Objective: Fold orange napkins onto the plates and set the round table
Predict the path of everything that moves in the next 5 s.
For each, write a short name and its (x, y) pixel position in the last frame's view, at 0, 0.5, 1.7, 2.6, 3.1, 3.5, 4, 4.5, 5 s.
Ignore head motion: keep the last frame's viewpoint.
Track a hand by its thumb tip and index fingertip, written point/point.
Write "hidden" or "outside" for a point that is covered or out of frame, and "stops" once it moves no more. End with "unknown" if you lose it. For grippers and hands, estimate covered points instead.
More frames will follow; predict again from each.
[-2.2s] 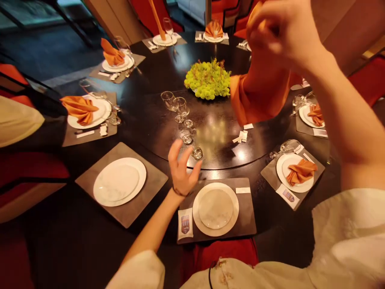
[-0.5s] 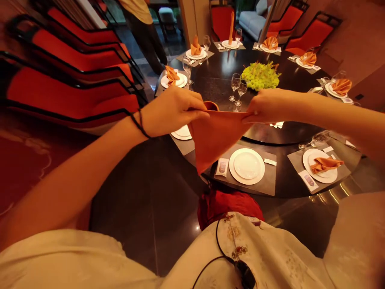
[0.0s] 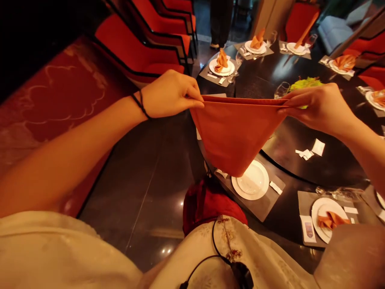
orange cloth napkin: (236, 132) (219, 76) (214, 131) (214, 130) (213, 127) (212, 127) (213, 126) (212, 125) (212, 133)
right hand: (277, 110)/(279, 116) (250, 51)/(248, 51) (203, 109)/(201, 110) (197, 109)/(200, 109) (195, 133)/(195, 131) (225, 153)/(222, 153) (226, 144)/(227, 143) (221, 149)/(215, 145) (225, 145)/(223, 147)

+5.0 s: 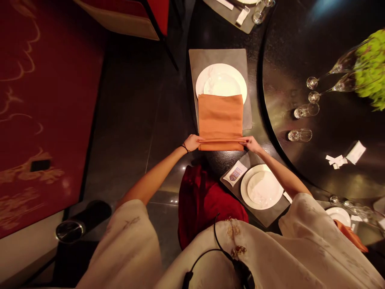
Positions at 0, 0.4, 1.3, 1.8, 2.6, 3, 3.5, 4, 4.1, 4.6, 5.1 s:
orange cloth napkin: (221, 122) (220, 122) (221, 128) (220, 127) (220, 136) (219, 137) (219, 136) (218, 137) (219, 146) (222, 142) (225, 142)
left hand: (201, 143)/(205, 144) (202, 152)/(209, 144) (199, 139)/(205, 138) (213, 148)/(218, 140) (200, 138)/(204, 137) (202, 150)/(208, 146) (216, 146)/(214, 140) (217, 142)/(216, 141) (217, 141)/(217, 142) (220, 138)/(221, 138) (225, 143)/(223, 136)
right hand: (238, 143)/(235, 144) (238, 152)/(230, 147) (239, 144)/(233, 143) (222, 150)/(217, 140) (238, 142)/(235, 142) (233, 154)/(229, 149) (224, 150)/(224, 144) (220, 143)/(221, 143) (219, 142)/(220, 143) (221, 143)/(221, 141) (226, 148)/(222, 148)

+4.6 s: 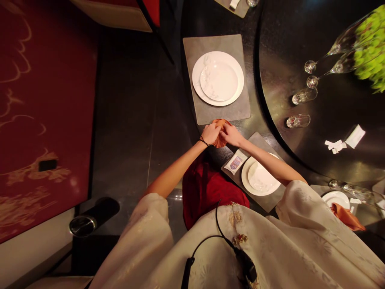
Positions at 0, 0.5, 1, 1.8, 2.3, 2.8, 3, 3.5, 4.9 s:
orange cloth napkin: (221, 131) (223, 130) (223, 133) (222, 139) (219, 135) (217, 133) (219, 131) (211, 135) (225, 144)
left hand: (219, 126)/(220, 127) (224, 130)/(221, 124) (217, 138)/(222, 133) (217, 136)/(215, 129) (217, 142)/(220, 144) (208, 132)/(206, 130) (212, 134)/(216, 129) (208, 139)/(209, 140) (234, 153)/(229, 141)
right hand: (220, 131)/(220, 130) (224, 136)/(221, 136) (232, 128)/(230, 130) (232, 133)/(233, 131) (222, 149)/(219, 130) (225, 122)/(227, 126) (227, 121)/(224, 125) (216, 137)/(213, 127) (223, 160)/(219, 160)

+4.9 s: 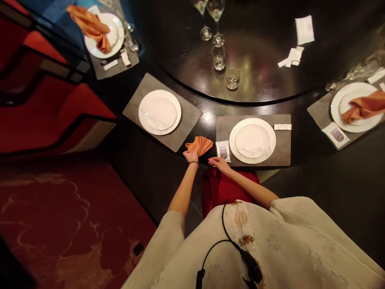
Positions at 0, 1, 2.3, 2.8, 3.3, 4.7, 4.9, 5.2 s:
orange cloth napkin: (200, 146) (254, 143) (254, 144) (252, 143) (255, 140) stops
tall stemmed wine glass: (216, 13) (216, 13) (216, 13) (216, 13) (216, 13) (216, 13) (216, 13) (220, 6)
small clear tumbler: (232, 78) (232, 78) (232, 78) (232, 78) hidden (234, 79) (233, 81) (248, 86)
left hand: (212, 146)/(202, 141) (247, 140)/(249, 141) (231, 151)/(240, 142) (224, 139)/(224, 130) (248, 134)/(256, 134) (211, 67)/(206, 58) unknown
right hand: (208, 158)/(207, 161) (248, 143)/(257, 141) (249, 150)/(250, 146) (249, 151)/(253, 151) (252, 160)/(253, 159) (232, 98)/(240, 83) (228, 94)/(235, 80) (241, 99)/(249, 87)

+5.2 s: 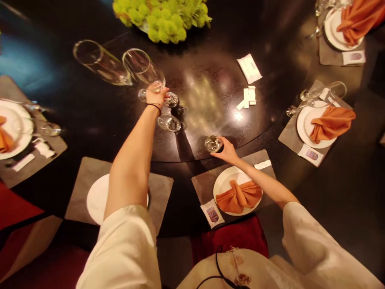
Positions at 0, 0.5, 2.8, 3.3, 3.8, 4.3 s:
tall stemmed wine glass: (147, 74) (238, 148) (232, 166) stops
small clear tumbler: (214, 144) (266, 160) (250, 154) (250, 154) hidden hidden
white chopstick rest: (251, 95) (251, 95) (251, 95) (222, 127) (192, 160) (161, 196)
left hand: (169, 84)/(162, 84) (245, 155)/(242, 155) (180, 155)/(179, 157) (157, 154)/(154, 157) (117, 170)/(116, 168) (105, 202)/(96, 194)
right hand: (212, 153)/(215, 137) (261, 165)/(269, 153) (268, 137)/(268, 134) unknown

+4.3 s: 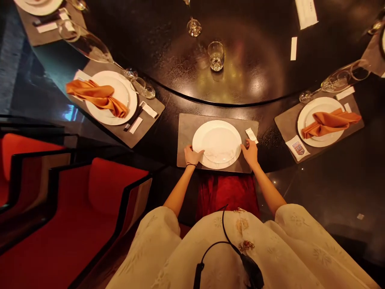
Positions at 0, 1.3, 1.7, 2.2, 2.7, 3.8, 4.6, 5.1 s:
slim white toothpick packet: (294, 48) (294, 48) (294, 48) (285, 58) hidden (248, 148) (247, 158) (243, 155)
white wet wipe packet: (306, 12) (306, 12) (306, 12) (306, 12) hidden (178, 151) (184, 149) (184, 149)
left hand: (202, 150)/(193, 145) (195, 147)/(190, 147) (208, 133)/(206, 132) (252, 94)/(253, 94) (240, 105)/(242, 106) (189, 158)/(175, 152) (225, 144)/(226, 137) (240, 138)/(243, 135)
right hand: (243, 142)/(246, 138) (238, 141)/(244, 134) (246, 138)/(243, 133) (289, 53)/(294, 48) unknown

